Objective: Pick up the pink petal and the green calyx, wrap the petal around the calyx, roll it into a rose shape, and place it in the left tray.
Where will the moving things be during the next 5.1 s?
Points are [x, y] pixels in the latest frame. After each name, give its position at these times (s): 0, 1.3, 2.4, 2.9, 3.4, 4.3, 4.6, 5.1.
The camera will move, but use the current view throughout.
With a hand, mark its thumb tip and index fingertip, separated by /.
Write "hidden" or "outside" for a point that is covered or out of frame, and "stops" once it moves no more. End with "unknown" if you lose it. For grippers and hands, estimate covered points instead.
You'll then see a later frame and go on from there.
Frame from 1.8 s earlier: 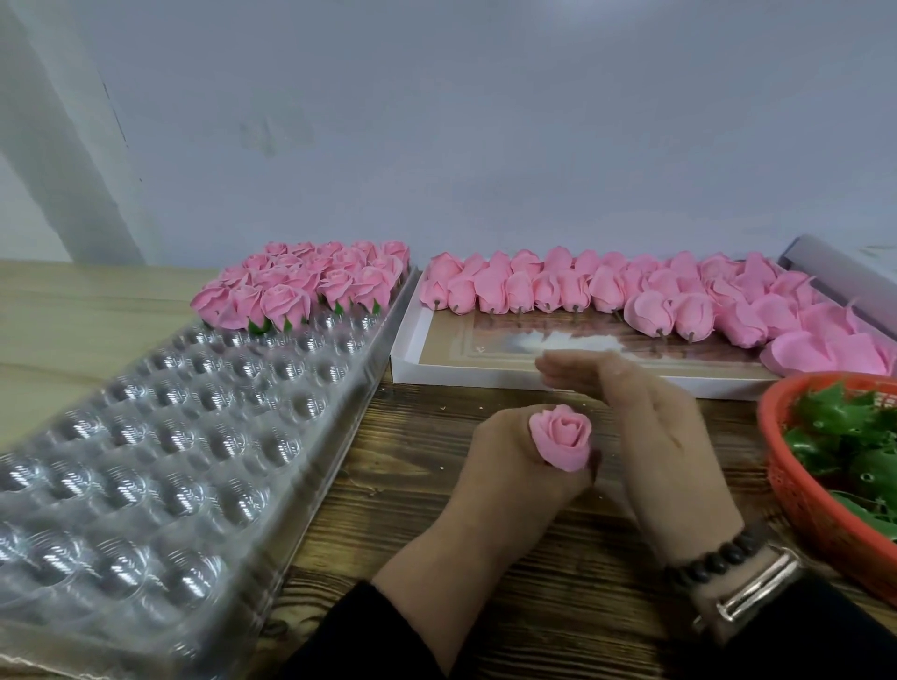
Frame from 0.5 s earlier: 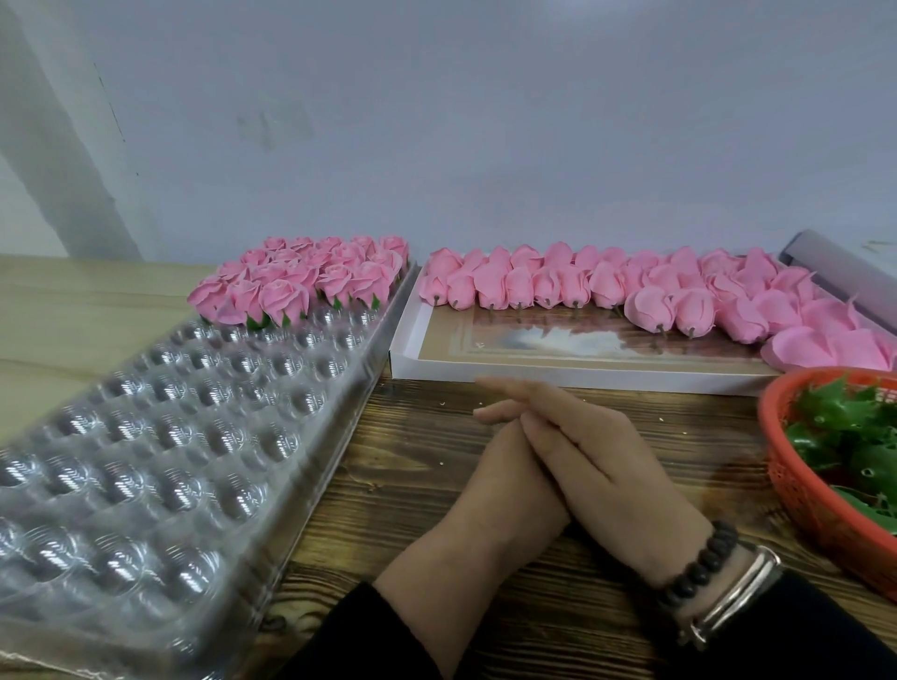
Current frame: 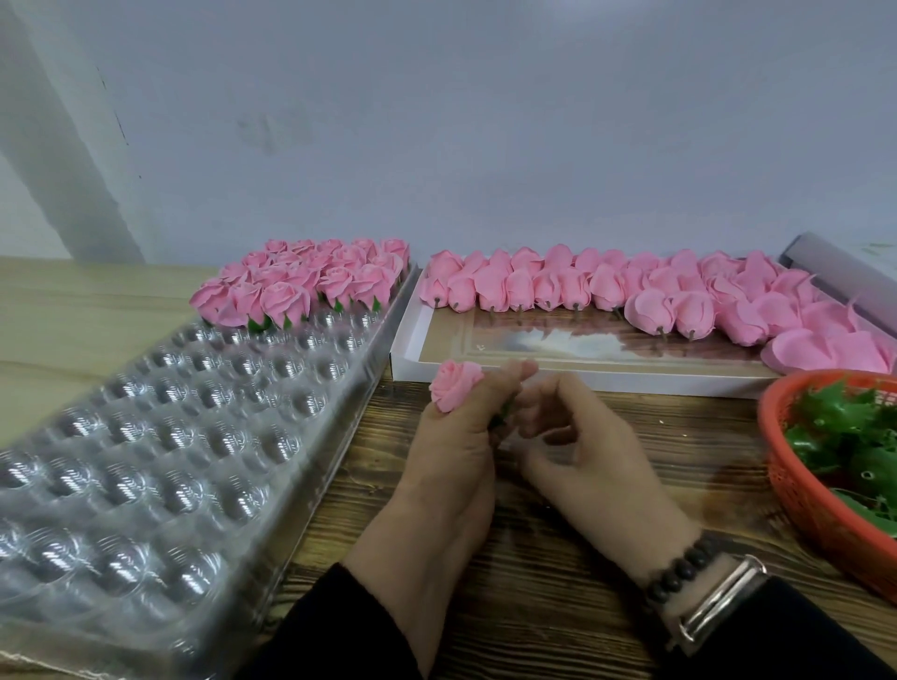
pink rose with green calyx: [460, 388] [516, 422] [547, 417] [555, 419] [371, 255] [329, 289] stops
left hand: [549, 373]/[537, 367] [536, 431]/[545, 427] [557, 428]/[542, 381] [551, 430]/[565, 370] [405, 269]/[376, 229] [335, 302]/[326, 282] [328, 311]/[320, 287] [329, 315]/[323, 297]
right hand: [509, 449]/[505, 415] [502, 430]/[476, 396] [533, 408]/[527, 397] [523, 419]/[532, 401] [534, 401]/[532, 392] [518, 426]/[516, 412] stops

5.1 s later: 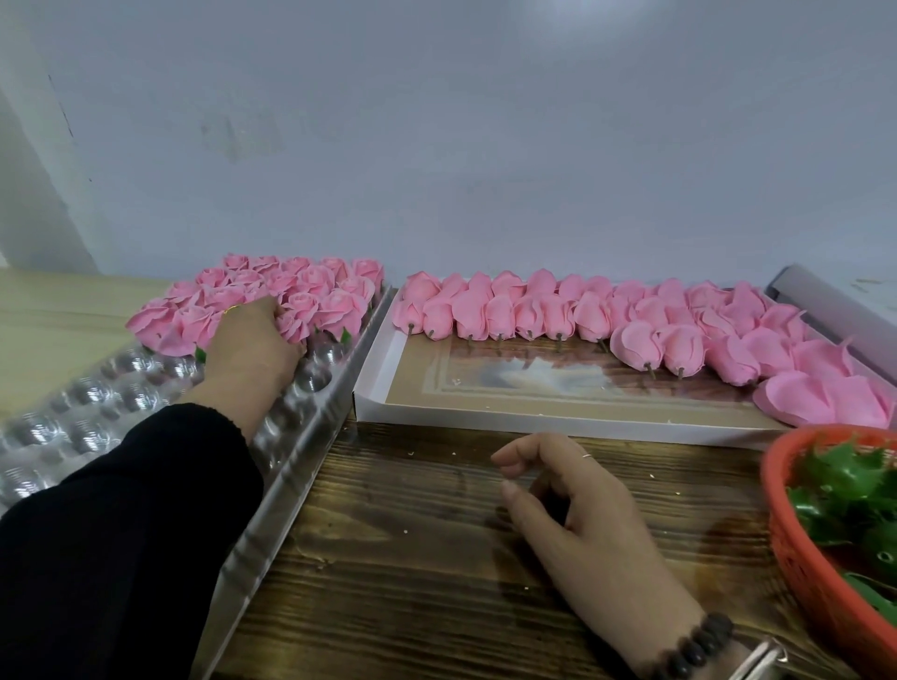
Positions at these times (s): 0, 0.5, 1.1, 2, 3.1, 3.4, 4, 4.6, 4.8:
pink petal rosebud: [636, 345] [636, 345] [636, 345] [616, 325] [571, 466] [569, 479] [510, 488] [459, 444] [456, 455]
left hand: [289, 343]/[283, 323] [305, 343]/[284, 305] [476, 330]/[483, 335] [619, 321]/[610, 328] [573, 509]/[551, 481] [586, 522]/[541, 476] [542, 507]/[563, 505] [538, 460]/[543, 436] [538, 447]/[528, 453]
right hand: [496, 488]/[490, 473] [509, 475]/[497, 458] [587, 409]/[571, 429] [663, 396]/[632, 403] [507, 462]/[483, 460] [528, 433]/[502, 439] [457, 505]/[445, 429] [462, 506]/[472, 451] [453, 501]/[449, 486]

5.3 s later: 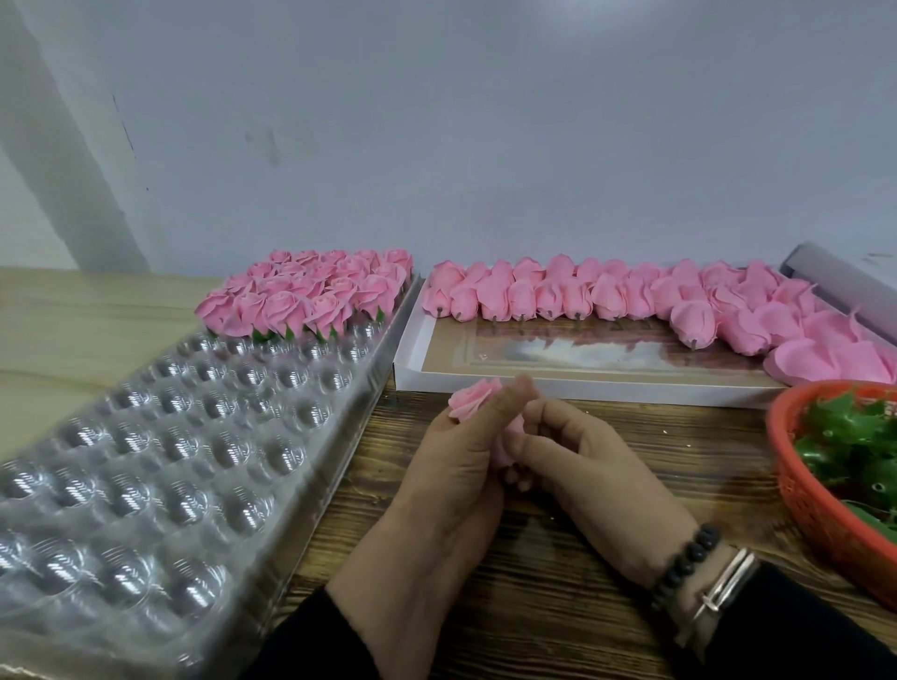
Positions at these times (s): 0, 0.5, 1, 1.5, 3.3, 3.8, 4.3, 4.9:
pink petal rosebud: [488, 416] [479, 407] [520, 447] [532, 419] [526, 428] [527, 427] [552, 424] [590, 418]
green plastic calyx: hidden hidden hidden hidden hidden hidden [604, 397] [501, 414]
left hand: [552, 385]/[547, 399] [539, 414]/[506, 414] [565, 480]/[510, 335] [548, 429]/[525, 407] unknown
right hand: [495, 442]/[486, 440] [515, 423]/[516, 392] [496, 455]/[502, 445] [541, 410]/[540, 414] [526, 422]/[527, 408] [531, 419]/[529, 410] [524, 416]/[523, 406] [605, 424]/[602, 402]

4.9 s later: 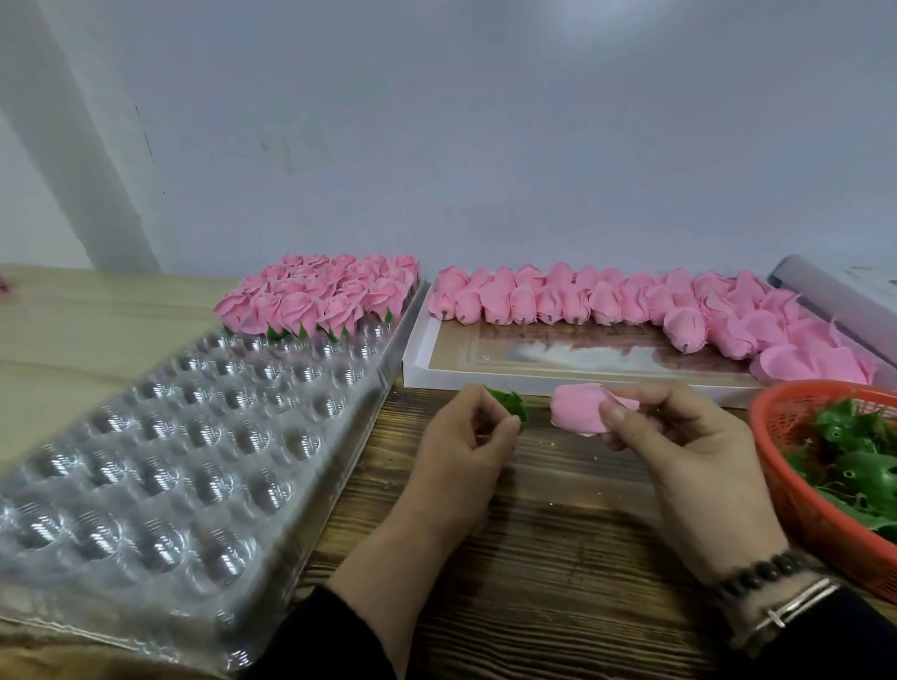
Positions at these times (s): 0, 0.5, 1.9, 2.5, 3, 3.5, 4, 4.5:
pink petal rosebud: [587, 408] [558, 416] [538, 432] [505, 416] [483, 413] [485, 411] [490, 415] [518, 423]
green plastic calyx: [506, 407] [508, 420] [512, 447] [518, 445] [524, 443] [524, 442] [530, 445] hidden
left hand: [516, 420]/[509, 433] [537, 441]/[533, 391] [551, 463]/[543, 438] [566, 421]/[570, 431] [537, 385]/[557, 400] [549, 393]/[564, 398] [575, 409]/[565, 414] [555, 436]/[557, 430]
right hand: [601, 414]/[599, 394] [560, 421]/[561, 405] [535, 432]/[529, 424] [550, 409]/[542, 364] [497, 467]/[522, 427] [494, 468]/[523, 421] [498, 467]/[509, 435] [517, 451]/[516, 387]

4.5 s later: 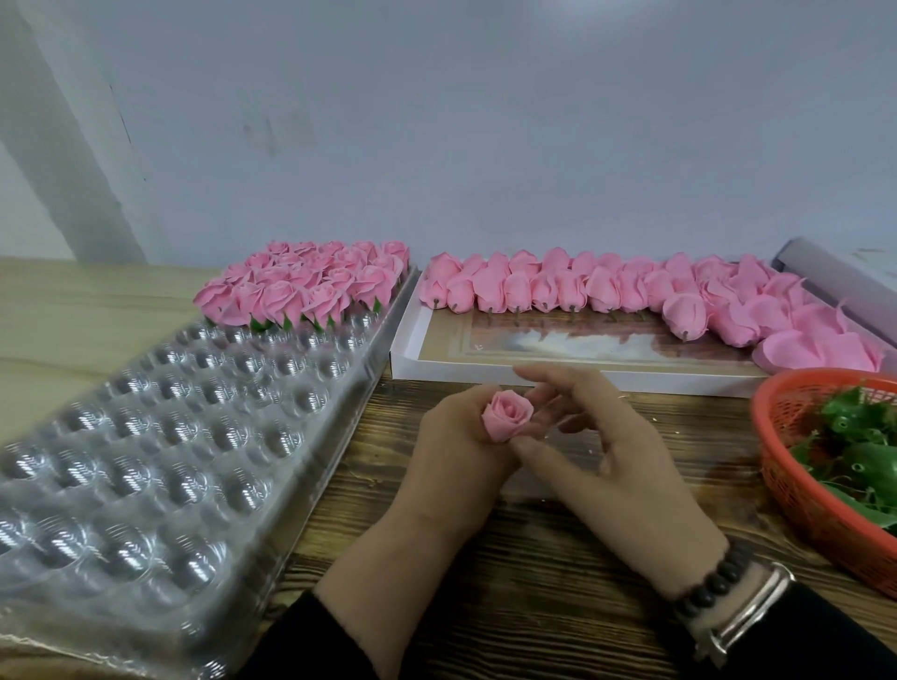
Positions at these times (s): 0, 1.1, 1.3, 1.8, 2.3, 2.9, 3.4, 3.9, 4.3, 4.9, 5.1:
pink petal rosebud: [507, 416] [542, 420] [546, 414] [539, 422] [550, 411] [544, 424] [524, 443] [531, 431] [539, 436] [539, 441] [563, 452]
left hand: [547, 429]/[549, 423] [526, 461]/[527, 341] [518, 453]/[517, 372] [525, 457]/[526, 379] [540, 454]/[536, 375] [546, 468]/[543, 384] [559, 466]/[528, 457] [561, 455]/[571, 457] [569, 481]/[574, 420] [583, 472]/[586, 471] [601, 477]/[610, 460]
right hand: [506, 447]/[505, 378] [536, 416]/[551, 409] [542, 412]/[560, 407] [524, 427]/[540, 426] [546, 411]/[556, 412] [535, 426]/[545, 424] [495, 454]/[509, 452] [495, 458]/[492, 396] [515, 438]/[522, 431] [524, 416]/[502, 391] [567, 371]/[516, 364]

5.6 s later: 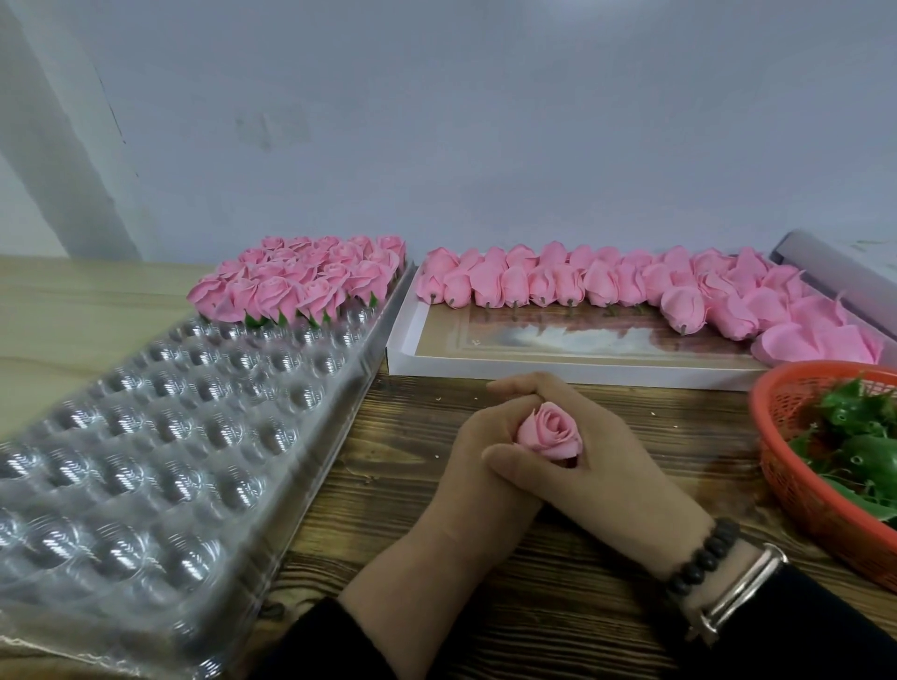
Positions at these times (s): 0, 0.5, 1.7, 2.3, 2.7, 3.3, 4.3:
pink petal rosebud: [549, 433] hidden [553, 448] [540, 452] [523, 419] [539, 434] [535, 438]
left hand: [568, 443]/[593, 455] [560, 438]/[584, 417] [584, 478]/[598, 483] [577, 442]/[605, 427] [584, 437]/[584, 434] [598, 456]/[603, 439] [576, 445]/[571, 474]
right hand: [489, 466]/[481, 395] [511, 399]/[463, 394] [482, 447]/[458, 400] [523, 396]/[466, 403] [541, 402]/[525, 383] [556, 390]/[544, 416] [528, 415]/[500, 364]

